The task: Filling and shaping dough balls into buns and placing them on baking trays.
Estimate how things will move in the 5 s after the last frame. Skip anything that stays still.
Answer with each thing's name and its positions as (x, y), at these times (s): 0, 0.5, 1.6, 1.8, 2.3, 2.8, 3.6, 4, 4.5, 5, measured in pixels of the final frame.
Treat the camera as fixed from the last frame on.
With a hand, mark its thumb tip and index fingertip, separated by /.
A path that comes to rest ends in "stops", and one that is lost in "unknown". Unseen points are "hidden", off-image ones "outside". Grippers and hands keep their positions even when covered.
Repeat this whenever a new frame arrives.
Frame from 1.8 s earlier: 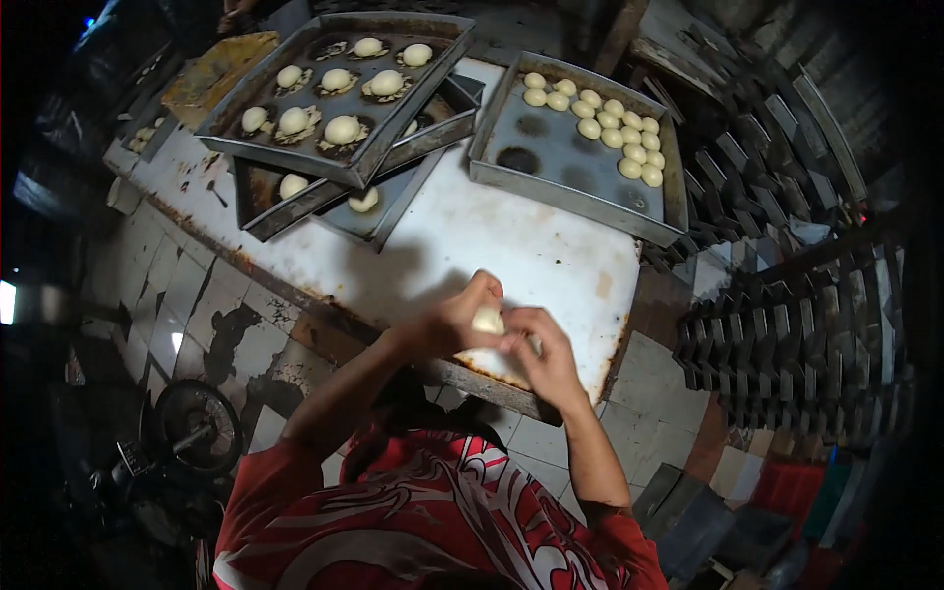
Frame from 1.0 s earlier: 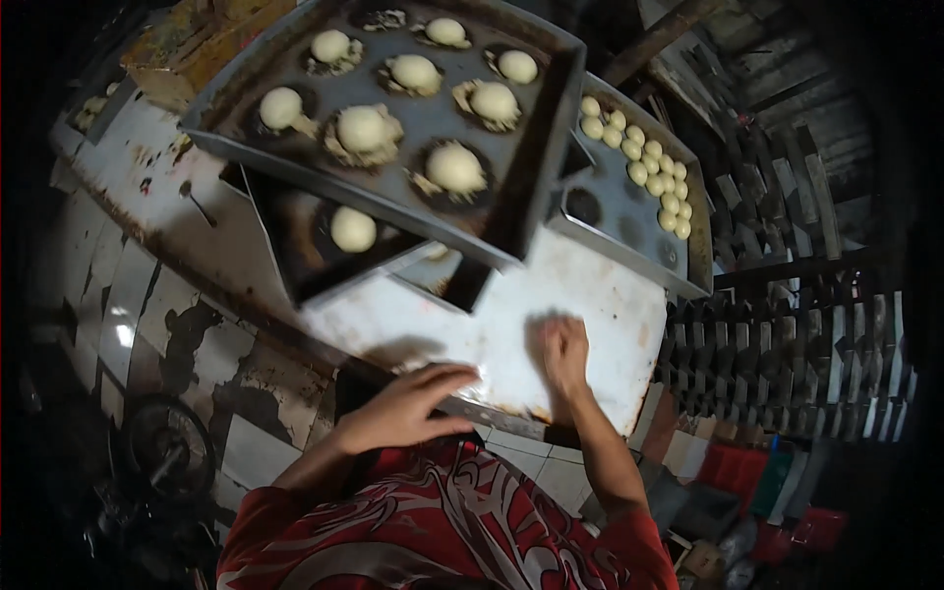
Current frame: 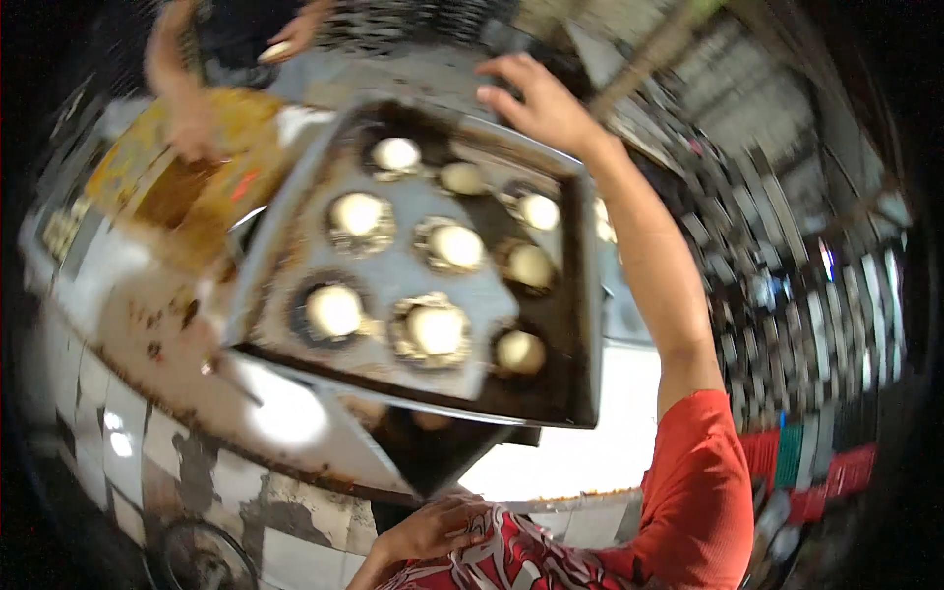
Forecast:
pale dough ball: (666, 281) (664, 274) outside (241, 549) (159, 389) (120, 343) (159, 358) (188, 427) (211, 513) (275, 577)
metal spoon: (236, 385) hidden (222, 374) (230, 353) (126, 158) (201, 164) (383, 198) (411, 233) (438, 265) (442, 249)
left hand: (481, 542)/(489, 509) (583, 516)/(579, 491) outside/(291, 581) (241, 556)/(228, 534) (159, 420)/(168, 384) (101, 350)/(125, 334) (139, 363)/(165, 343) (167, 428)/(193, 407) (192, 521)/(205, 494) outside/(267, 563)
right hand: (491, 105)/(492, 83) (646, 284)/(650, 279) (239, 393)/(243, 377) (248, 364)/(253, 343) (128, 179)/(132, 172) (211, 236)/(216, 235) (402, 211)/(408, 221) (465, 276)/(470, 275) (463, 273)/(463, 269) (465, 258)/(463, 263)

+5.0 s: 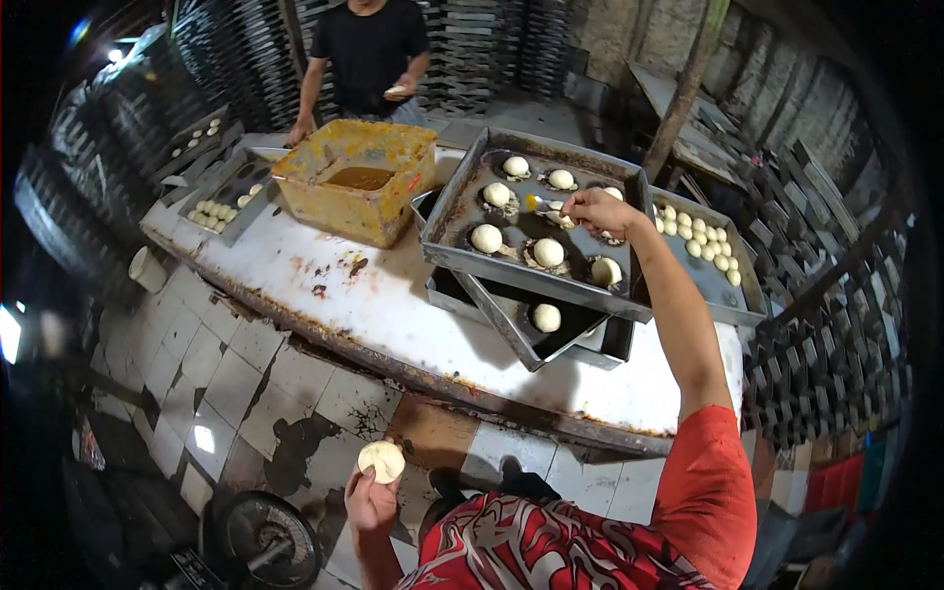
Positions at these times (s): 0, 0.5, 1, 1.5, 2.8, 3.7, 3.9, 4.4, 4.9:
pale dough ball: (381, 462) (575, 439) (654, 500) (745, 473) hidden hidden hidden hidden (703, 449)
metal spoon: (550, 205) (584, 417) (657, 378) (669, 382) stops
metal baking tray with dark spots: hidden hidden hidden hidden hidden (818, 188) (811, 185) (837, 153) (585, 509)
left hand: (368, 471)/(378, 448) (541, 465)/(561, 428) (643, 510)/(627, 478) (733, 474)/(732, 465) (709, 459)/(699, 446) (846, 214)/(845, 196) (838, 208)/(831, 193) unknown
right hand: (563, 210)/(563, 215) (602, 417)/(599, 412) (668, 388)/(666, 382) (752, 475)/(752, 466) (709, 385)/(711, 383) (752, 421)/(744, 425) (751, 437)/(744, 441) (740, 410)/(736, 411) (701, 443)/(697, 447)

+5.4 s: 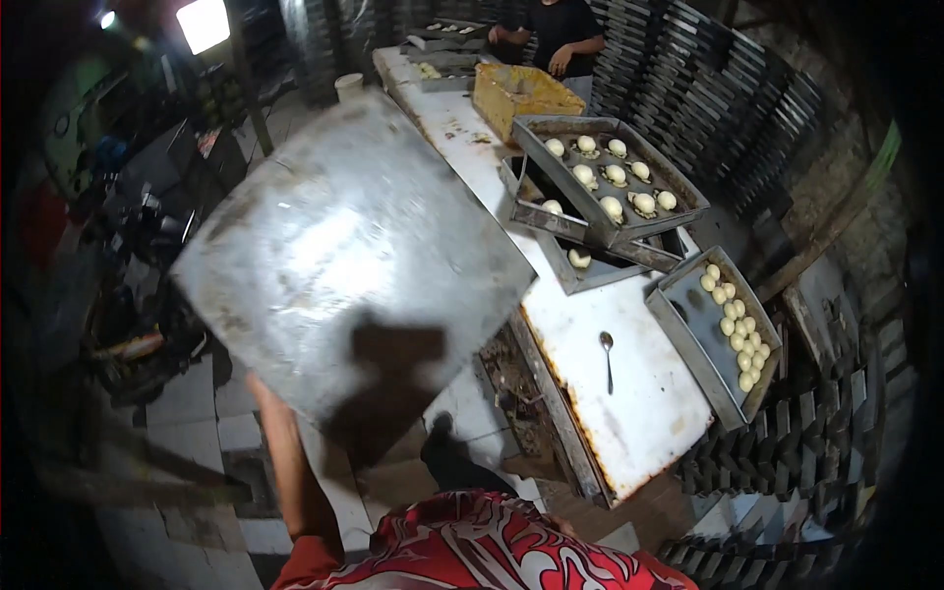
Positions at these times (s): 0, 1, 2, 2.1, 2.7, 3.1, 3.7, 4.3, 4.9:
pale dough ball: (545, 523) (439, 478) (581, 155) stops
pale dough ball: (745, 382) (745, 382) (745, 382) (745, 382) (745, 382) (749, 379) (512, 309) (415, 329) (418, 134)
metal spoon: (608, 360) (608, 360) (608, 360) (608, 360) (608, 360) (608, 360) (608, 360) (617, 358) (496, 66)
metal baking tray with dark spots: (354, 265) (629, 161) (609, 171) (611, 173) (623, 166) stops
left hand: (258, 351)/(271, 339) (569, 102)/(566, 89) (541, 134)/(533, 153) (538, 134)/(533, 154) (497, 276)/(494, 303) (536, 295)/(537, 317) (516, 318)/(528, 321) (413, 329)/(425, 322) (408, 140)/(421, 138)
right hand: (548, 512)/(537, 514) (450, 485)/(452, 479) (592, 152)/(600, 139) (608, 148)/(617, 137) (738, 384)/(730, 389) (740, 382)/(742, 387) (527, 330)/(534, 321) (611, 366)/(614, 367) (495, 73)/(498, 75)

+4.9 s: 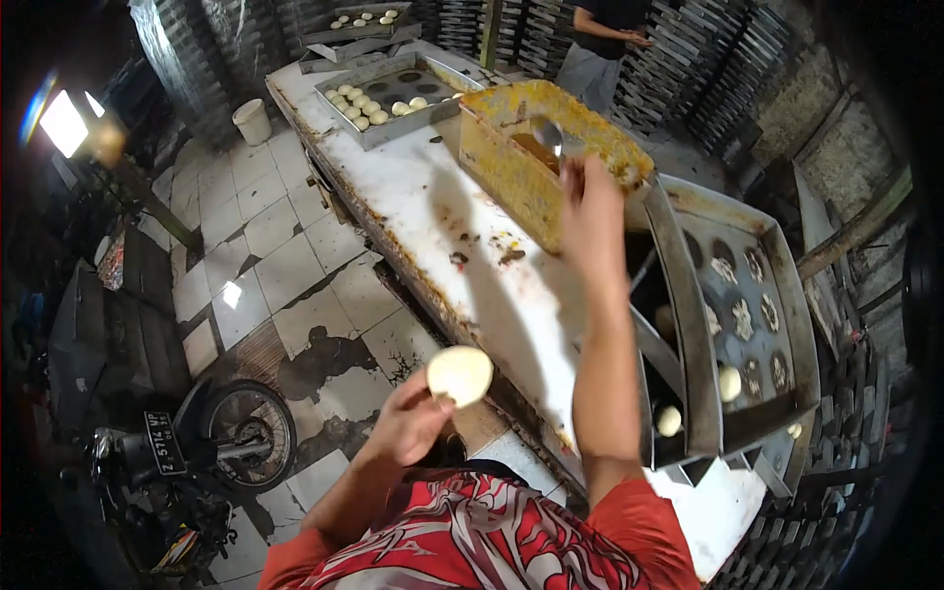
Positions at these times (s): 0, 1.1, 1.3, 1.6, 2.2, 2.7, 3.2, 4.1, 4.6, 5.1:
pale dough ball: (459, 376) (460, 223) (440, 217) (473, 184) (441, 289) (440, 422) (585, 518) (727, 458) (792, 412) (755, 369)
metal spoon: (556, 147) (562, 193) (563, 198) (549, 181) (516, 313) (524, 327) stops
left hand: (451, 404)/(459, 366) (444, 217)/(468, 222) (430, 212)/(450, 216) (455, 174)/(480, 184) (425, 282)/(444, 260) (431, 414)/(451, 406) (583, 503)/(593, 500) (631, 540)/(635, 525) (632, 548)/(644, 531) (652, 535)/(660, 523)
right hand: (569, 180)/(570, 179) (564, 218)/(562, 226) (566, 194)/(567, 201) (546, 190)/(547, 191) (523, 322)/(525, 316) (455, 441)/(457, 423) (589, 540)/(599, 532) (712, 493)/(706, 500) (785, 419)/(791, 404) (802, 421)/(801, 421)

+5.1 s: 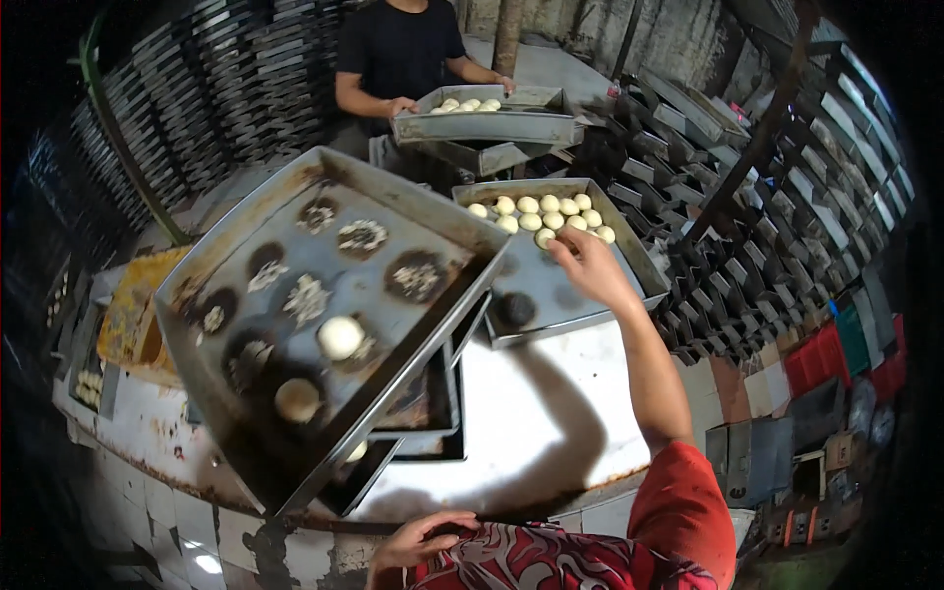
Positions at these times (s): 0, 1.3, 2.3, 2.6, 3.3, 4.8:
pale dough ball: hidden (575, 226) outside (272, 569) (156, 457) (190, 518)
metal spoon: (229, 463) (229, 463) (229, 463) (217, 454) hidden (217, 438)
left hand: (460, 538)/(473, 513) (491, 563)/(493, 546) outside (270, 567)/(264, 555) (148, 462)/(159, 445) (192, 521)/(197, 499)
right hand: (551, 254)/(556, 250) (565, 223)/(576, 223) (240, 508)/(246, 505) (231, 463)/(230, 452) (183, 348)/(189, 352) (193, 531)/(183, 519)

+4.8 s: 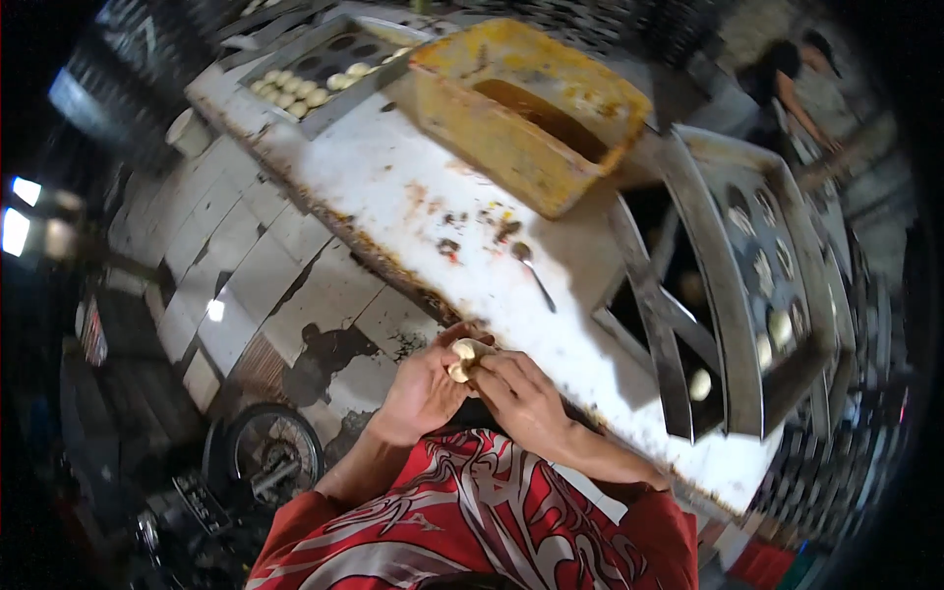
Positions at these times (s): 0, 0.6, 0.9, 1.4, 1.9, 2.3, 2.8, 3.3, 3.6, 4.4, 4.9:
pale dough ball: (466, 358) (676, 461) (727, 461) (777, 420) (836, 353) (802, 312) stops
pale dough ball: hidden hidden hidden hidden hidden hidden (826, 345) (567, 507) (504, 478) (437, 224) (431, 164)
metal spoon: (533, 274) (533, 274) (533, 274) (533, 274) (533, 274) (533, 274) (533, 274) (533, 274) (525, 259) (519, 164) (511, 94)
left hand: (456, 360)/(469, 331) (682, 467)/(688, 449) (717, 478)/(741, 455) (673, 491)/(681, 471) (642, 490)/(655, 470) (657, 496)/(676, 473) (709, 495)/(720, 474) (557, 507)/(564, 487) (510, 476)/(507, 458) (427, 218)/(449, 218) (416, 155)/(447, 163)
right hand: (481, 385)/(478, 365) (642, 500)/(662, 484) (735, 462)/(739, 457) (721, 445)/(721, 445) (836, 355)/(836, 344) (834, 313)/(836, 308) (821, 352)/(826, 354) (569, 473)/(560, 472) (537, 276)/(544, 263) (501, 127)/(500, 129) (542, 109)/(544, 116)

